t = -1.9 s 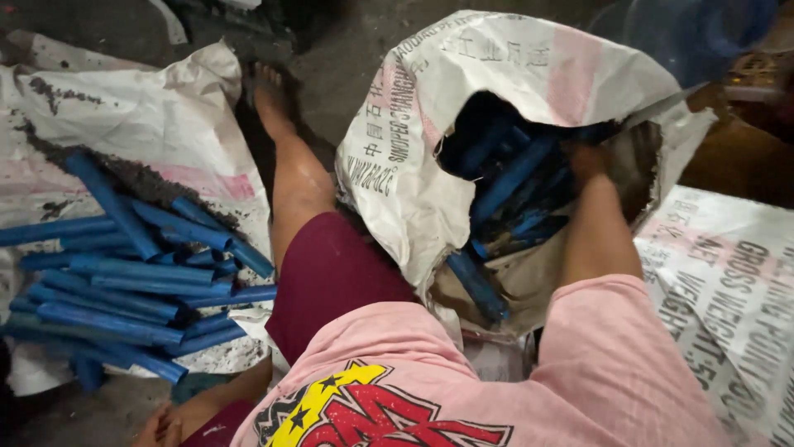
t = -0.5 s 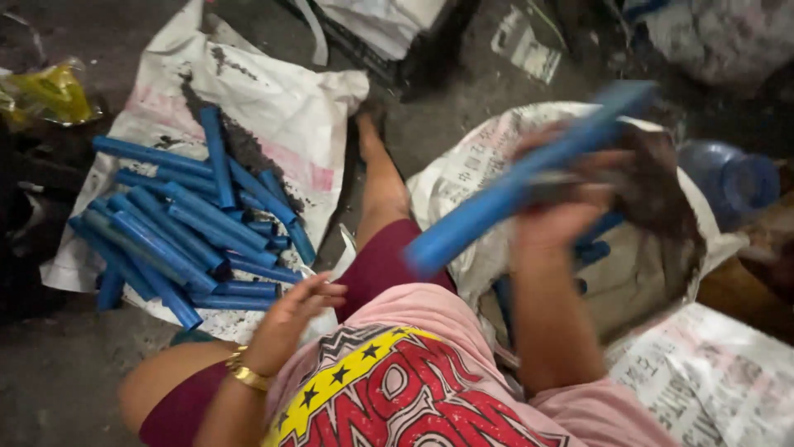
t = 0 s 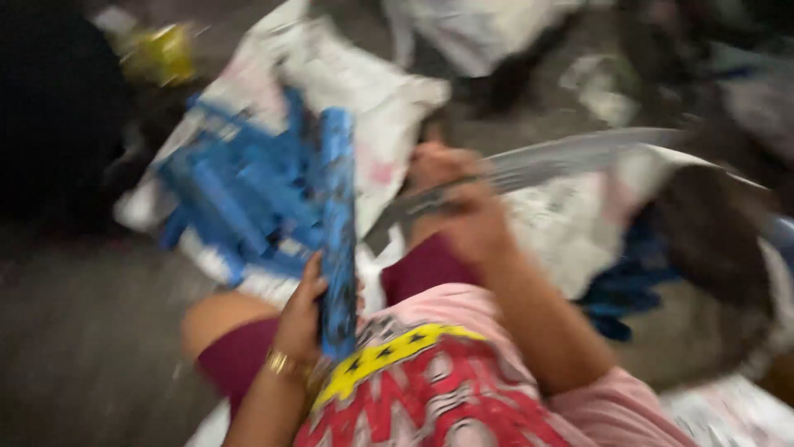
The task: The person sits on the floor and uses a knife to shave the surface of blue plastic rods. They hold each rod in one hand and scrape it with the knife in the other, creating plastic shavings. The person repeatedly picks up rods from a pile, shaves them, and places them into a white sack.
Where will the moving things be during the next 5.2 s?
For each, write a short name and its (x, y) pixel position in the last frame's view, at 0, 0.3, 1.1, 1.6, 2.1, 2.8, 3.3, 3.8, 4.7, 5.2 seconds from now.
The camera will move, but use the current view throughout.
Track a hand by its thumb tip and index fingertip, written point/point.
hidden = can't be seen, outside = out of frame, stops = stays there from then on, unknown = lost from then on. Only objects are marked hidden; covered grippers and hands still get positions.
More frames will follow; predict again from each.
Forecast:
knife: (496, 176) (435, 162) (334, 190) (336, 182) (331, 185) (332, 201) (319, 213) (310, 205) (335, 177) (334, 175)
thick blue plastic pipe: (337, 233) (301, 238) (293, 292) (307, 286) (289, 291) (295, 288) (291, 296) (285, 301) (309, 284) (302, 293)
left hand: (332, 275)/(336, 249) (327, 298)/(311, 261) (322, 348)/(302, 315) (328, 349)/(302, 321) (317, 348)/(303, 311) (320, 351)/(304, 314) (314, 347)/(302, 318) (310, 352)/(303, 327) (319, 353)/(303, 315) (330, 358)/(312, 324)
right hand: (437, 202)/(449, 190) (446, 204)/(447, 192) (378, 240)/(375, 224) (385, 214)/(370, 197) (380, 219)/(379, 203) (386, 235)/(378, 216) (375, 228)/(372, 212) (365, 231)/(361, 218) (388, 206)/(380, 198) (391, 218)/(377, 199)

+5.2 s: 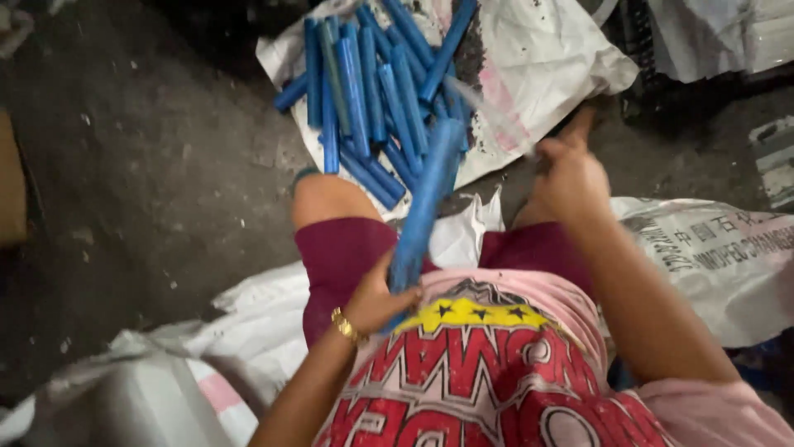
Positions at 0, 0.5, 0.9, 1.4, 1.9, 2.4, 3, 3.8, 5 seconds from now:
knife: (499, 118) (470, 164) (470, 135) (478, 156) (487, 131) (494, 119) (440, 227) (461, 189) (493, 156)
thick blue plastic pipe: (422, 221) (407, 214) (412, 226) (413, 210) (418, 222) (423, 218) (418, 213) (424, 207) (417, 205)
left hand: (425, 294)/(415, 253) (410, 287)/(405, 254) (411, 296)/(410, 255) (407, 298)/(405, 265) (420, 309)/(403, 254) (416, 305)/(402, 257) (406, 287)/(406, 257) (427, 296)/(400, 246) (413, 295)/(400, 246)
right hand: (533, 189)/(529, 163) (518, 211)/(515, 195) (518, 196)/(516, 169) (520, 209)/(513, 183) (534, 188)/(535, 178) (541, 179)/(535, 153) (501, 238)/(489, 218) (514, 220)/(520, 202) (535, 196)/(538, 167)

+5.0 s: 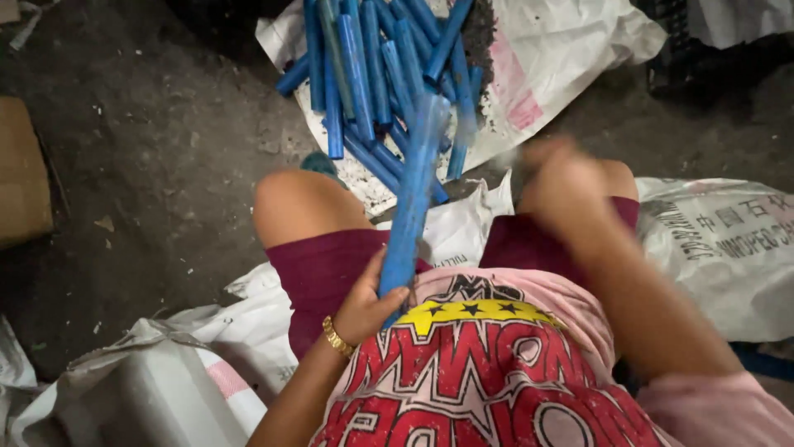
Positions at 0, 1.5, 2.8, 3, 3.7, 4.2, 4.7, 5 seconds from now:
knife: (490, 155) (409, 240) (467, 145) (399, 250) (430, 214) (405, 256) (408, 257) (432, 205)
thick blue plastic pipe: (412, 209) (402, 214) (380, 206) (385, 227) (384, 240) (390, 247) (390, 236) (386, 221)
left hand: (408, 300)/(396, 251) (399, 299)/(416, 277) (392, 239)/(377, 188) (394, 263)/(382, 215) (400, 270)/(382, 223) (412, 273)/(394, 242) (390, 283)/(390, 236) (384, 263)/(393, 241)
right hand: (535, 195)/(537, 165) (498, 246)/(495, 230) (493, 206)/(493, 171) (438, 259)/(412, 234) (468, 244)/(462, 228) (446, 254)/(437, 234) (461, 258)/(447, 240) (484, 234)/(478, 223)

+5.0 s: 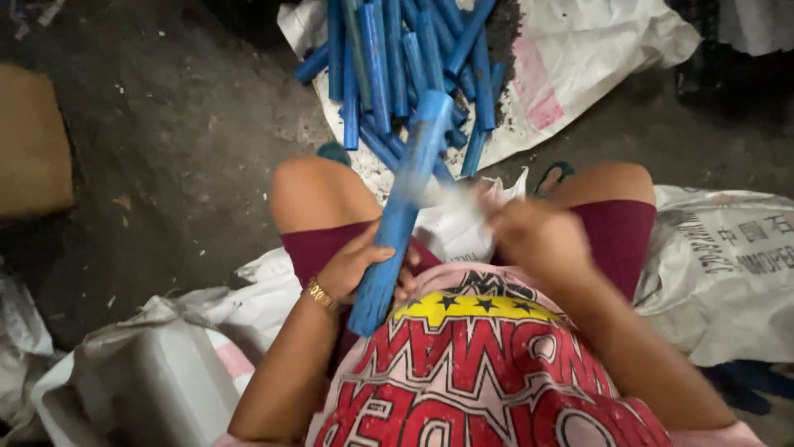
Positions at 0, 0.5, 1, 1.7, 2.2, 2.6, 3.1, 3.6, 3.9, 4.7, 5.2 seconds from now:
knife: (449, 199) (423, 251) (455, 219) (437, 245) (506, 147) (461, 219) (513, 134) (508, 164) (527, 142) (610, 120) (483, 173)
thick blue plastic pipe: (401, 212) (406, 222) (417, 228) (429, 223) (426, 221) (424, 225) (422, 222) (434, 214) (438, 223) (436, 211) (433, 196)
left hand: (398, 255)/(407, 234) (406, 272)/(411, 232) (418, 278)/(415, 225) (430, 278)/(409, 223) (422, 270)/(410, 219) (428, 275)/(416, 250) (419, 279)/(418, 248) (425, 269)/(413, 233) (425, 278)/(416, 231) (428, 280)/(416, 212) (403, 258)/(395, 210)
right hand: (500, 231)/(495, 219) (523, 185)/(529, 177) (508, 208)/(514, 201) (537, 184)/(535, 157) (535, 195)/(529, 162) (514, 232)/(514, 227) (541, 190)/(554, 191) (548, 209)/(535, 185) (558, 192)/(557, 158) (612, 174)/(616, 135) (517, 215)/(522, 196)

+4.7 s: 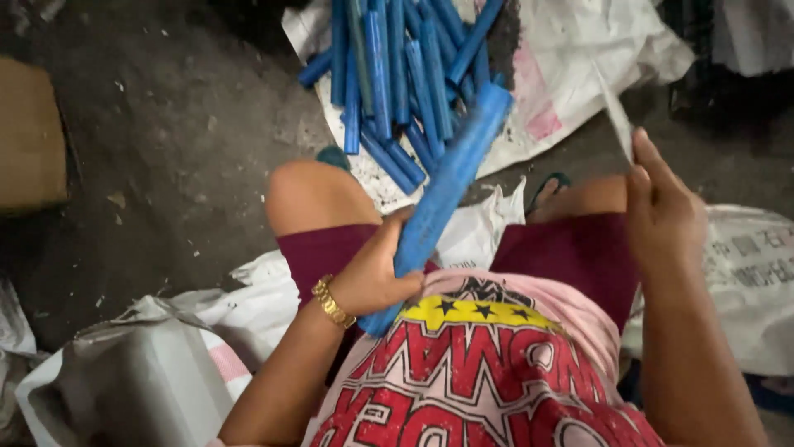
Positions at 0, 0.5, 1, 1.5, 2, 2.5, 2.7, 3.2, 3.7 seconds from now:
knife: (619, 122) (491, 171) (435, 236) (504, 160) (549, 127) (755, 213) outside outside (766, 405)
thick blue plastic pipe: (435, 209) (432, 193) (422, 209) (411, 190) (413, 194) (389, 51) stops
blue plastic pipe: hidden hidden hidden hidden hidden hidden hidden (753, 346) (784, 379)
left hand: (435, 276)/(424, 208) (408, 254)/(402, 205) (404, 257)/(393, 204) (382, 248)/(381, 199) (402, 265)/(387, 206) (430, 124)/(408, 68) (419, 182)/(416, 154) (393, 198)/(395, 172) (412, 204)/(414, 178)
right hand: (619, 176)/(625, 137) (524, 214)/(530, 195) (504, 248)/(489, 239) (523, 213)/(526, 204) (574, 176)/(570, 146) (703, 250)/(702, 257) outside (701, 344)/(695, 348) (750, 370)/(738, 363)

